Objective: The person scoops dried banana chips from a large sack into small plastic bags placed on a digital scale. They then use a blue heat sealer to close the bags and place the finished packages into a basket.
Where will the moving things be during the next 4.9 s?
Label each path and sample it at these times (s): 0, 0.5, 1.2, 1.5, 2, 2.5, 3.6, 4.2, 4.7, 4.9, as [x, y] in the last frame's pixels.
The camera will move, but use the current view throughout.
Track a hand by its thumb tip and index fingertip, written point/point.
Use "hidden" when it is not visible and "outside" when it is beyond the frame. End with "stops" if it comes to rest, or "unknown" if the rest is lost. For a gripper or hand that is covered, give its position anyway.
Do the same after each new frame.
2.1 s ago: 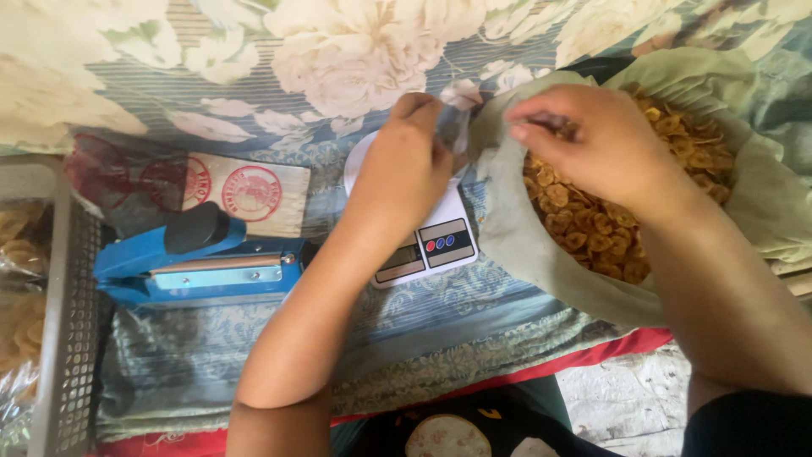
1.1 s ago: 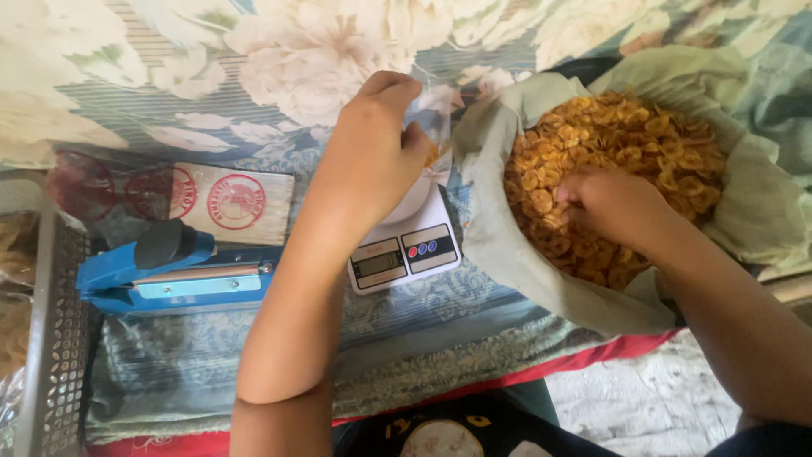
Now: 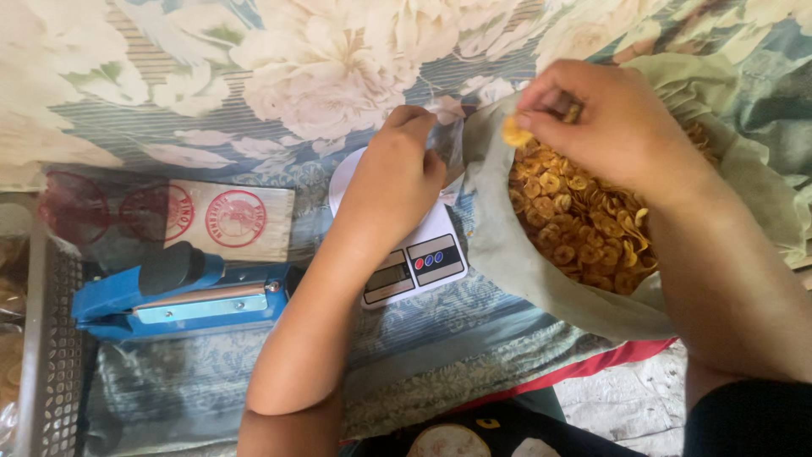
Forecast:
small clear plastic bag: [445, 150] [432, 145] [442, 142] [438, 144] [438, 143] [439, 150] [428, 144] [433, 144] stops
banana chip: hidden hidden hidden hidden hidden hidden hidden hidden [538, 134] [450, 123]
left hand: [427, 157]/[438, 120] [409, 151]/[417, 111] [421, 152]/[432, 116] [416, 148]/[423, 112] [417, 149]/[423, 111] [425, 151]/[427, 114] [406, 145]/[411, 104] [412, 146]/[416, 108] [417, 153]/[434, 116] [418, 151]/[428, 116]
right hand: [527, 122]/[528, 106] [547, 137]/[567, 140] [478, 146]/[470, 112] [527, 126]/[522, 106] [590, 163]/[592, 152] [452, 127]/[442, 84] [563, 192]/[577, 174] [611, 185]/[608, 177] [547, 136]/[539, 119] [462, 123]/[454, 102]

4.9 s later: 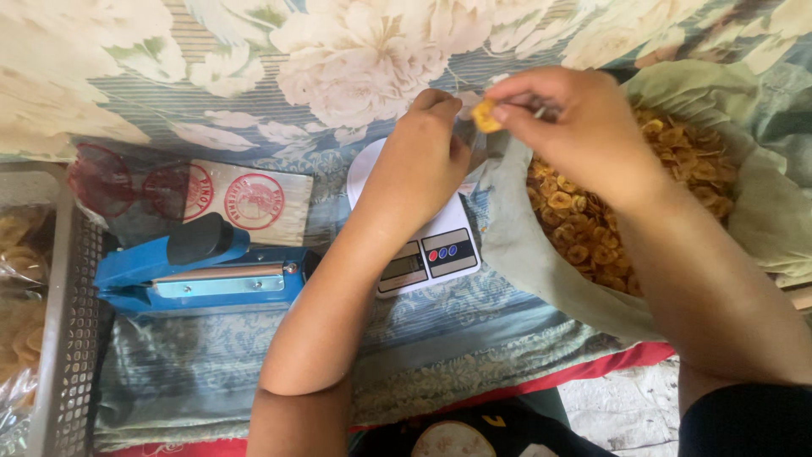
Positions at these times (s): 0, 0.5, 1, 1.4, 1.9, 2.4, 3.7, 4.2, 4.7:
small clear plastic bag: [471, 135] [453, 125] [451, 132] [460, 134] [473, 137] [462, 132] [431, 133] [408, 146] [391, 163]
left hand: [453, 141]/[465, 108] [427, 122]/[429, 82] [426, 121]/[430, 81] [437, 128]/[441, 90] [457, 143]/[465, 113] [437, 131]/[444, 92] [413, 113]/[409, 100] [389, 120]/[360, 145] [384, 111]/[378, 110]
right hand: [500, 115]/[493, 95] [529, 137]/[513, 109] [598, 186]/[595, 169] [613, 184]/[619, 176] [565, 100]/[566, 87] [606, 154]/[608, 147] [463, 131]/[469, 124] [439, 132]/[438, 128] [468, 216]/[443, 201]

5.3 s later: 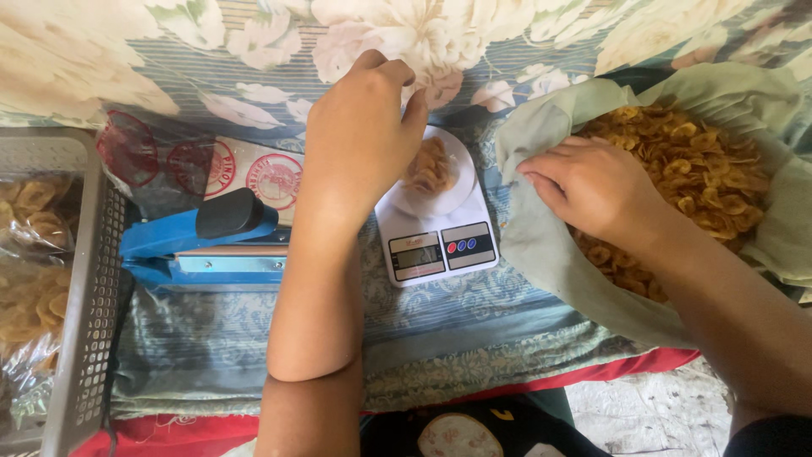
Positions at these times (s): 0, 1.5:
left hand: [421, 89]/[408, 88] [433, 120]/[423, 108]
right hand: [534, 182]/[526, 171] [451, 204]/[449, 181]

